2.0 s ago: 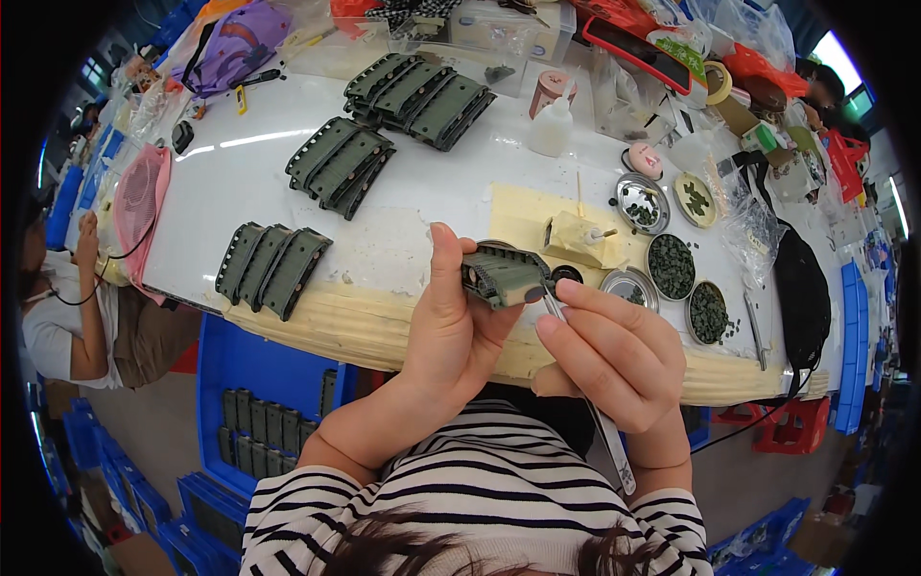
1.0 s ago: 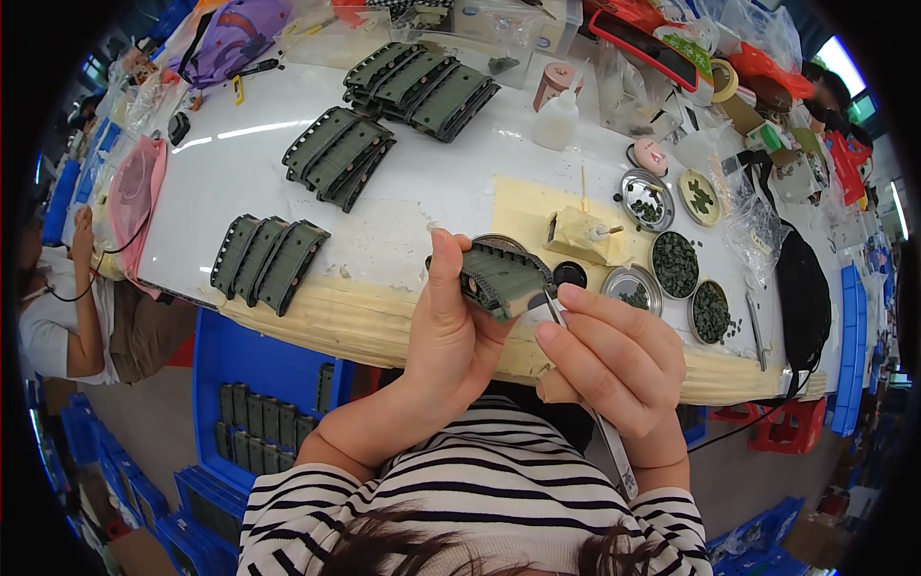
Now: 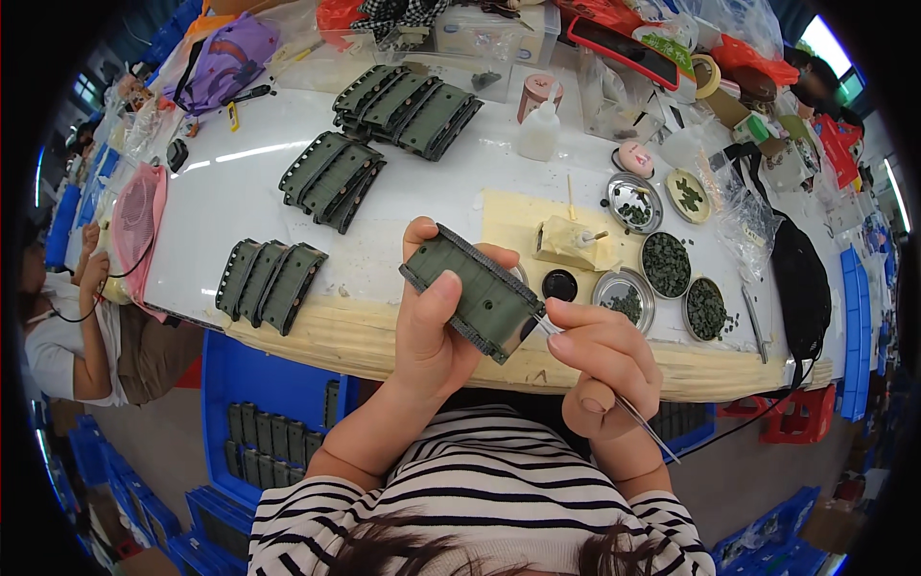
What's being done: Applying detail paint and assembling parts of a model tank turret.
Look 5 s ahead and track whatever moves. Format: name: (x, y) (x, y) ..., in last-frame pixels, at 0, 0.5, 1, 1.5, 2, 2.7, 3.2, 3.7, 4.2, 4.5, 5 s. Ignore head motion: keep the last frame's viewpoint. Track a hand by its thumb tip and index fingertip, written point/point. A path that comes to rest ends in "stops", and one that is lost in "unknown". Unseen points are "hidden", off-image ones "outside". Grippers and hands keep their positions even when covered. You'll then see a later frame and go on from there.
green model tank hull: (472, 291) (469, 294) (470, 299) (472, 301) (472, 283) (472, 259) (507, 279) (537, 332) (516, 326) (519, 325) (528, 330)
metal tweezers: (612, 392) (610, 399) (605, 400) (601, 406) (595, 404) (665, 368) (591, 330) (626, 347) (639, 285) (639, 285) (647, 315)
thin wooden glue applicator: (596, 236) (596, 236) (596, 236) (596, 236) (596, 236) (596, 236) (596, 236) (596, 236) (597, 235) (597, 235) (595, 270)
left hand: (446, 276)/(433, 225) (447, 284)/(428, 229) (449, 290)/(426, 232) (447, 298)/(430, 240) unknown
right hand: (553, 386)/(557, 336) (551, 399)/(553, 342) (548, 392)/(551, 346) (550, 382)/(549, 341) (557, 378)/(550, 337) (651, 354)/(633, 299) (537, 297)/(557, 248) (560, 324)/(564, 284) (612, 242)/(628, 227) (612, 238)/(622, 230) (599, 269)/(618, 258)

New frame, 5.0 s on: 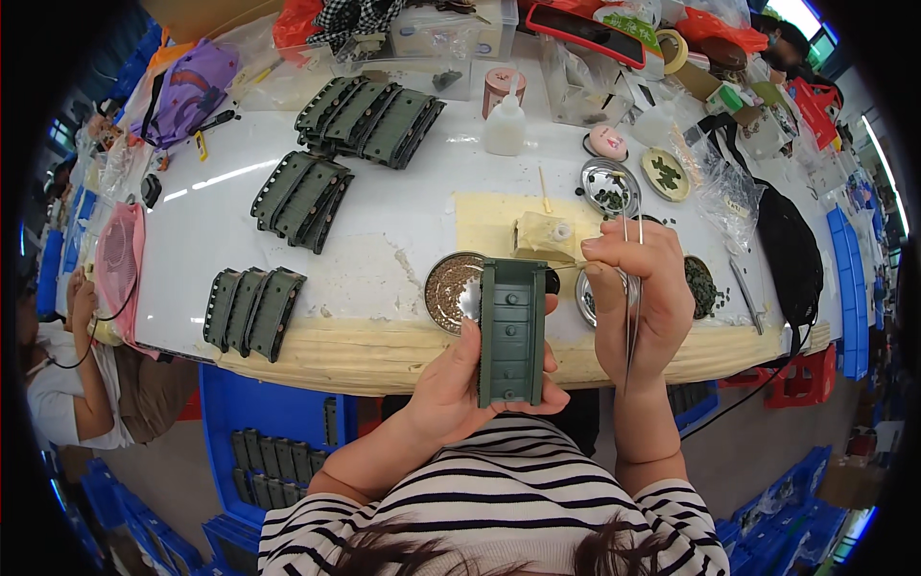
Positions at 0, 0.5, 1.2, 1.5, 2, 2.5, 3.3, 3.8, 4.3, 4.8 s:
green model tank hull: (512, 331) (508, 329) (489, 342) (497, 340) (491, 336) (487, 335) (486, 331) (487, 330) (471, 327) (499, 328)
metal tweezers: (632, 305) (657, 295) (679, 259) (668, 262) (657, 269) (676, 269) (672, 259) (690, 308) (631, 347) (621, 388)
thin wooden glue applicator: (573, 265) (598, 242) (572, 221) stops
left hand: (451, 309)/(539, 302) (447, 308)/(535, 301) (495, 379)/(505, 321) (500, 367)/(509, 320) (494, 353)/(510, 331) (489, 348)/(504, 323) (483, 343)/(500, 316) (504, 349)/(506, 319) (497, 349)/(478, 293) (514, 351)/(531, 350)
right hand: (577, 263)/(596, 251) (607, 240)/(627, 231) (684, 229)/(682, 211) (658, 246)/(660, 237) (653, 251)/(655, 242) (662, 255)/(666, 242) (664, 241)/(665, 232) (640, 277)/(639, 264) (551, 335)/(549, 312) (535, 365)/(546, 339)

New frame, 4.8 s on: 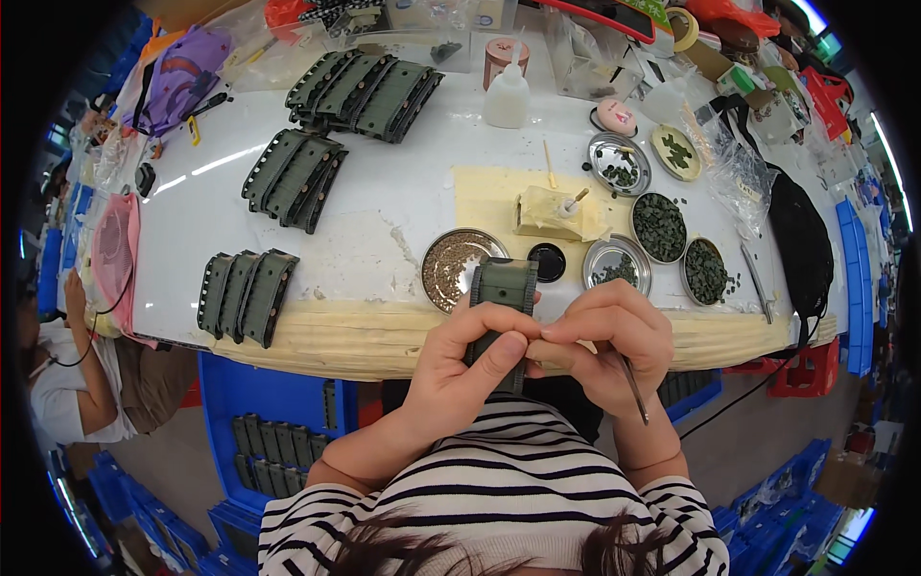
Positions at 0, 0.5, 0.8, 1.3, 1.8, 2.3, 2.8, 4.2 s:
green model tank hull: (501, 310) (483, 309) (493, 304) (510, 317) (512, 320) (511, 325) (508, 318) (481, 311)
metal tweezers: (630, 377) (574, 409) (635, 355) (599, 361) (578, 377) (607, 386) (621, 375) (715, 269)
left hand: (516, 335)/(534, 334) (505, 324)/(513, 332) (507, 335)/(518, 293) (515, 341)/(474, 249) (515, 345)/(481, 258) (512, 346)/(478, 260) (513, 339)/(478, 248) (490, 319)/(472, 244)
right hand: (539, 350)/(551, 323) (535, 353)/(530, 322) (569, 298)/(582, 278) (561, 294)/(569, 271) (565, 312)/(564, 275) (554, 316)/(563, 288) (579, 304)/(588, 279) (714, 267)/(717, 259)

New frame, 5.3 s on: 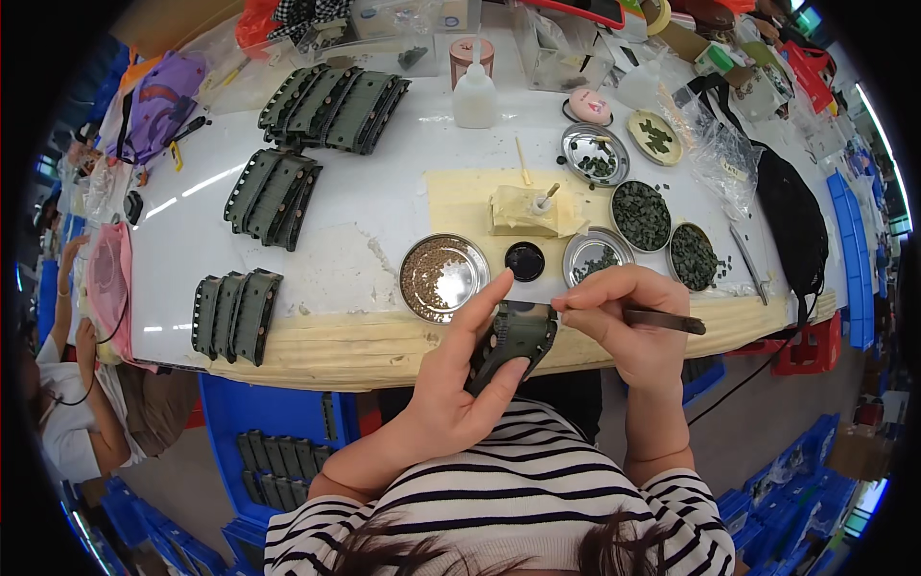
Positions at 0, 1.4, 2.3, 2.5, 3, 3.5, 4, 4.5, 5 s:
green model tank hull: (515, 341) (515, 334) (504, 330) (494, 325) (490, 328) (485, 325) (472, 334) (474, 343) (481, 348)
metal tweezers: (655, 318) (581, 411) (644, 381) (614, 396) (584, 405) (622, 385) (597, 222) (666, 309) (640, 292)
thin wooden glue applicator: (551, 192) (551, 192) (551, 192) (551, 192) (551, 192) (551, 192) (550, 190) (549, 255) (534, 264)
left hand: (517, 363)/(501, 273) (507, 352)/(516, 269) (514, 352)/(502, 271) (503, 346)/(498, 283) (498, 344)/(495, 290) (497, 351)/(490, 285) (438, 286)/(492, 281) (446, 293)/(508, 282) (453, 295)/(519, 289)
right hand: (563, 315)/(567, 299) (543, 338)/(538, 305) (562, 329)/(581, 291) (546, 331)/(558, 305) (532, 325)/(539, 299) (546, 320)/(558, 281) (561, 200)/(561, 181) (577, 240)/(583, 225) (566, 247)/(551, 244)

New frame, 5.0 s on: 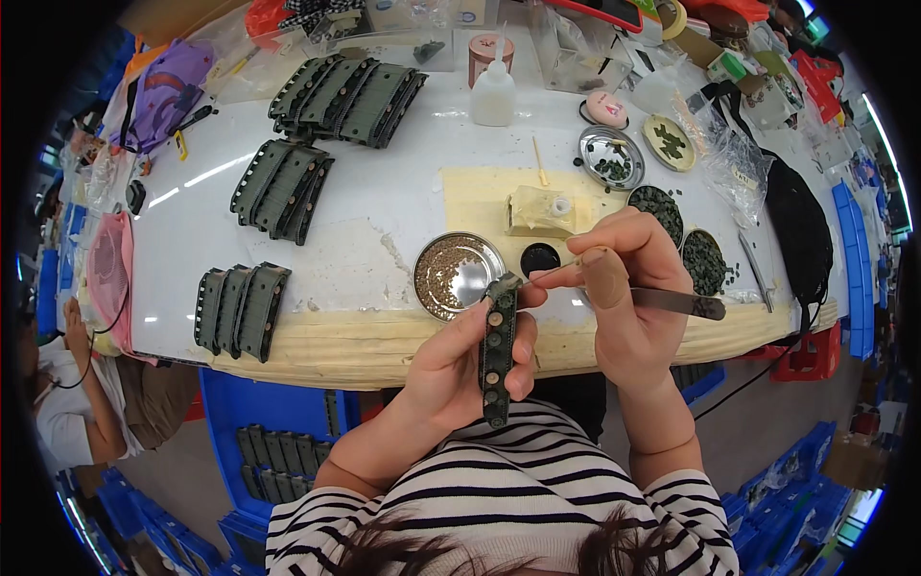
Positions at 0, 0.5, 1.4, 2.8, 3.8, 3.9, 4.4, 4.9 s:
green model tank hull: (498, 348) (498, 348) (499, 344) (508, 324) (504, 344) (510, 349) (506, 360) (484, 360)
metal tweezers: (662, 300) (661, 297) (695, 324) (678, 267) (651, 320) (617, 361) (604, 398) (609, 388)
thin wooden glue applicator: (561, 268) (559, 267) (624, 251) (601, 218) (573, 197) stops
left hand: (471, 295)/(537, 291) (472, 295)/(538, 288) (515, 347)/(489, 270) (514, 344)/(496, 274) (469, 338)/(526, 302) (477, 337)/(532, 303) (464, 339)/(534, 327) (488, 395)/(497, 311)
right hand: (593, 252)/(576, 248) (591, 249)/(574, 249) (625, 235)/(632, 229) (618, 205)/(617, 205) (566, 293)/(578, 236) (537, 346)/(543, 279) (513, 380)/(522, 320) (525, 379)/(537, 295)

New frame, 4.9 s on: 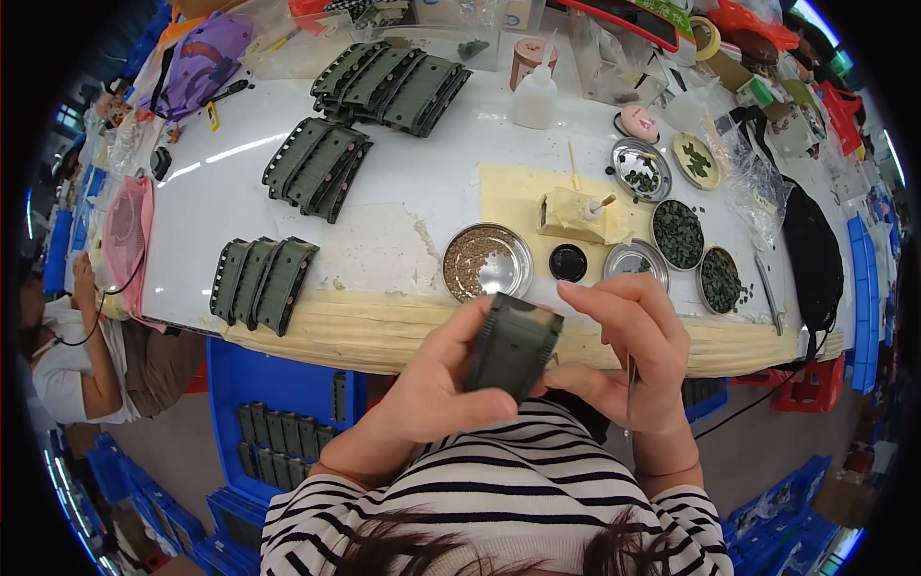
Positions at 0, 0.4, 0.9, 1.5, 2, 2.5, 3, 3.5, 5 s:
green model tank hull: (512, 348) (320, 293) (287, 251) (291, 267) stops
metal tweezers: (630, 386) (652, 374) (641, 372) (621, 368) (613, 411) (697, 320) (683, 294) (684, 296) (607, 424)
green model tank hull: (332, 173) (332, 173) (332, 173) (407, 229) (515, 323) (484, 291) (503, 304) (512, 301) (539, 319)
stack of three green tank hulls: (262, 284) (251, 275) (230, 265) stops
left hand: (514, 383)/(526, 304) (336, 309)/(302, 255) (304, 237)/(280, 219) (377, 277)/(355, 273) (459, 349)/(511, 252) (488, 302)/(500, 257) (516, 311)/(522, 267) (517, 306)/(500, 235) (526, 286)/(542, 326)
right hand: (549, 371)/(570, 289) (572, 345)/(588, 290) (569, 341)/(580, 299) (545, 356)/(562, 277) (530, 380)/(571, 302) (710, 296)/(668, 286) (645, 277)/(649, 274) (648, 278)/(647, 273) (543, 400)/(564, 353)

